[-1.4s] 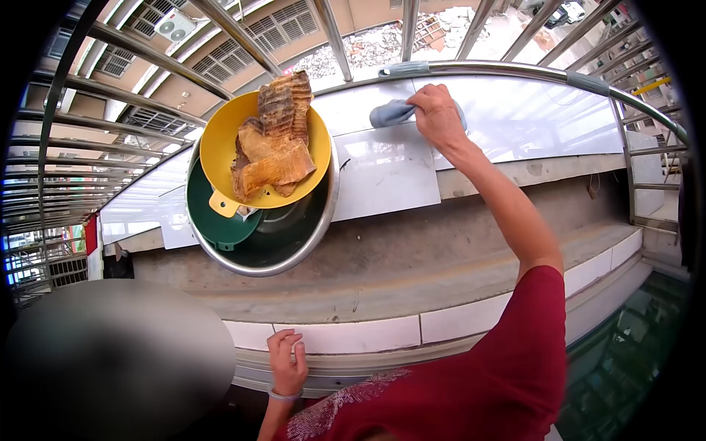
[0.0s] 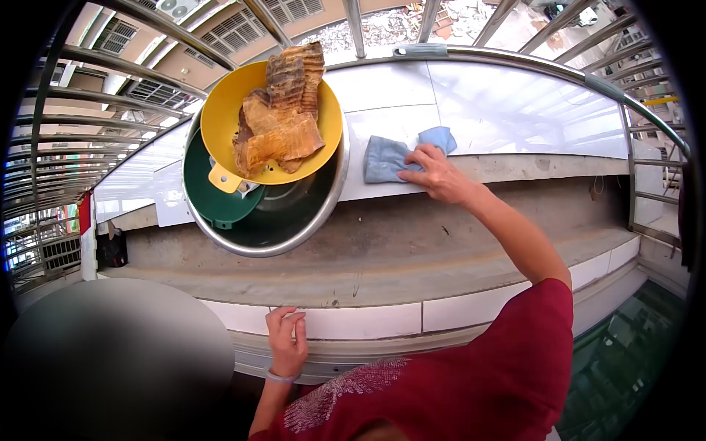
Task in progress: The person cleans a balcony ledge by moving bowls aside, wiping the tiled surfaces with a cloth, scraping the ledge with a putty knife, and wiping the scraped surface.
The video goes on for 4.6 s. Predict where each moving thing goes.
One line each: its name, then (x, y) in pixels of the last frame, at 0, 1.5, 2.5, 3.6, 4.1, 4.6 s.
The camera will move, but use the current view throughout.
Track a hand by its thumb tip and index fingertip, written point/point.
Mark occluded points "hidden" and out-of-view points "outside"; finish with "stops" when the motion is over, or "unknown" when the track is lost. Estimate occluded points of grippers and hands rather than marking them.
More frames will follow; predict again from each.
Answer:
blue cloth: (402, 157) (483, 164) (508, 169) (409, 234) (166, 175) (183, 217)
steel basin holding yellow and green bowls of dried food: (266, 168) (266, 168) (217, 191) (116, 219) (115, 212) (117, 212)
left hand: (300, 322)/(302, 316) (289, 312)/(290, 307) (225, 255)/(224, 254) (133, 242)/(134, 239) (120, 239)/(138, 232) (181, 345)/(178, 335)
right hand: (424, 173)/(403, 173) (501, 185)/(491, 167) (528, 153)/(529, 144) (418, 227)/(432, 201) (162, 164)/(158, 151) (200, 218)/(186, 225)

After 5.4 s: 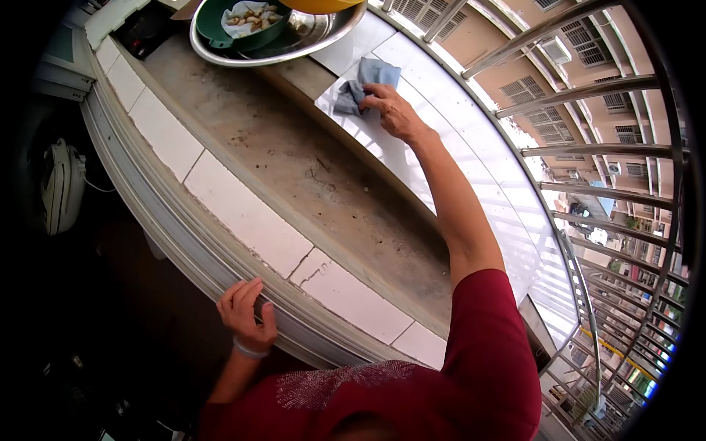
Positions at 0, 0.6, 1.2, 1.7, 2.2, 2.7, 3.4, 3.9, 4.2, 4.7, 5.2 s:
blue cloth: (365, 85) (489, 308) (411, 55) (540, 218) (474, 342) (533, 221) (548, 249) (516, 327) (561, 283) (517, 318) (536, 280)
left hand: (267, 302)/(259, 286) (270, 302)/(267, 290) (267, 302)/(265, 291) (272, 305)/(270, 293) (275, 307)/(273, 296) (274, 307)/(274, 298) (275, 307)/(274, 296) (274, 304)/(273, 294) (269, 298)/(267, 287) stops
right hand: (383, 110)/(364, 105) (505, 307)/(499, 299) (426, 80)/(406, 60) (537, 239)/(537, 221) (488, 340)/(487, 336) (542, 233)/(539, 220) (541, 259)/(545, 252) (534, 320)/(531, 318) (553, 298)/(559, 286) (528, 322)/(529, 315) (525, 282)/(531, 271)

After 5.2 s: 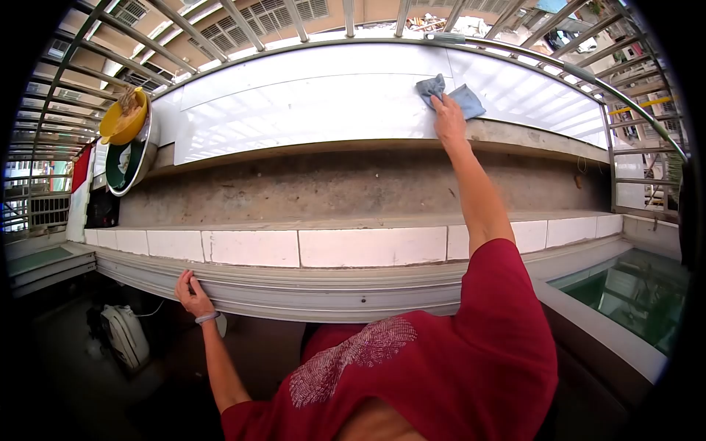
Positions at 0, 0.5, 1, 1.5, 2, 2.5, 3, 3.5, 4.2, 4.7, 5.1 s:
blue cloth: (450, 97) (382, 182) (535, 122) (478, 129) (553, 149) (496, 147) (496, 87) (510, 120) (494, 93) (493, 92) (486, 91)
left hand: (192, 279)/(190, 273) (191, 281)/(190, 274) (192, 282)/(189, 273) (192, 283)/(188, 273) (204, 287)/(200, 276) (282, 289)/(273, 277) stops
right hand: (440, 110)/(434, 96) (399, 155)/(389, 154) (525, 132)/(531, 127) (470, 149)/(464, 139) (556, 149)/(559, 151) (511, 128)/(504, 128) (489, 95)/(483, 86) (530, 110)/(522, 108) (492, 101)/(489, 97) stops

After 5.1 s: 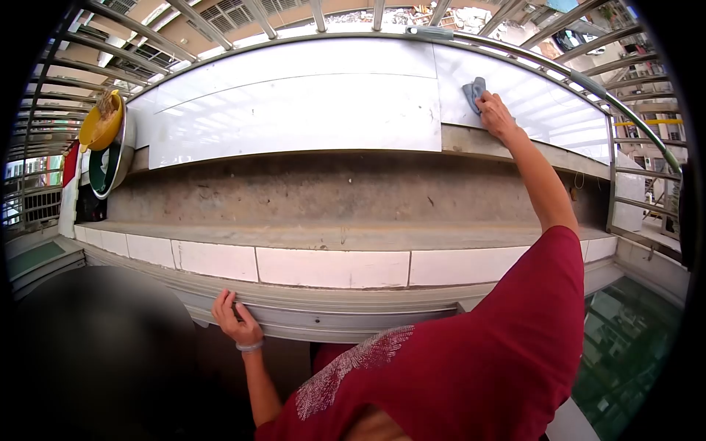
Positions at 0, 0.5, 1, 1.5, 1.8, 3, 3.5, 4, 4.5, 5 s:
blue cloth: (475, 95) (485, 84) (485, 117) (489, 103) (498, 99) (467, 113) (478, 116) (471, 107) (509, 95) (513, 95)
right hand: (483, 108)/(478, 105) (485, 99)/(479, 96) (491, 108)/(483, 102) (501, 84)/(498, 89) (516, 78)/(510, 86) (465, 129)/(470, 110) (483, 117)/(485, 106) (469, 100)/(476, 88) (506, 82)/(524, 79) (516, 82)/(529, 78)

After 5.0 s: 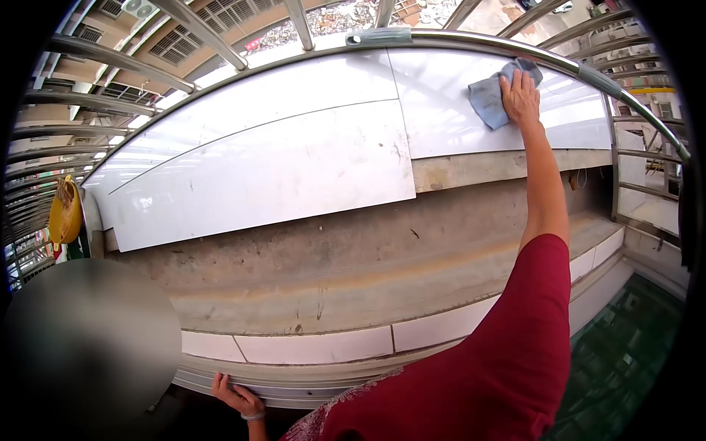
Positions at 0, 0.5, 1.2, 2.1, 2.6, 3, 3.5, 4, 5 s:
blue cloth: (499, 94) (488, 107) (520, 96) (509, 124) (503, 142) (458, 173) (338, 85) (374, 76) (251, 149)
right hand: (501, 77)/(516, 69) (489, 98)/(490, 75) (529, 86)/(536, 83) (515, 108)/(540, 122) (507, 130)/(528, 132) (474, 145)/(484, 149) (299, 96)/(333, 69) (367, 75)/(384, 52) (244, 164)/(241, 135)

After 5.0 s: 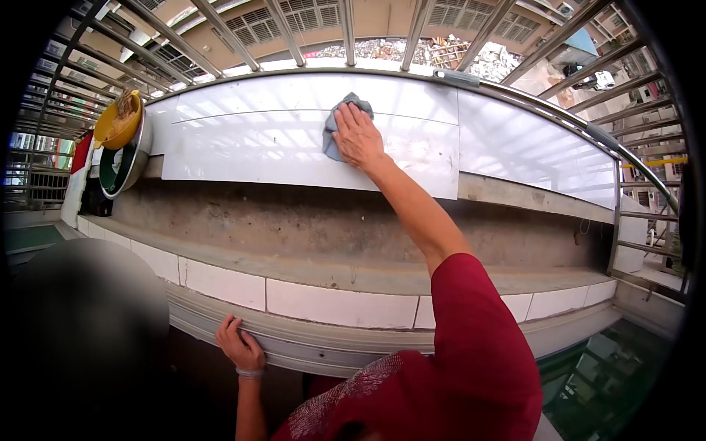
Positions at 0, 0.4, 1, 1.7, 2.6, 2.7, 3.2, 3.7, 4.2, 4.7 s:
blue cloth: (344, 126) (350, 142) (333, 164) (415, 182) (449, 180) (449, 164) (459, 230) (386, 103) (417, 130) (386, 138)
right hand: (334, 135)/(339, 112) (339, 152)/(349, 127) (333, 174)/(338, 149) (409, 191)/(418, 166) (443, 183)/(454, 162) (442, 159)/(455, 141) (471, 227)/(460, 219) (373, 103)/(388, 85) (408, 137)/(425, 117) (379, 141)/(394, 125)

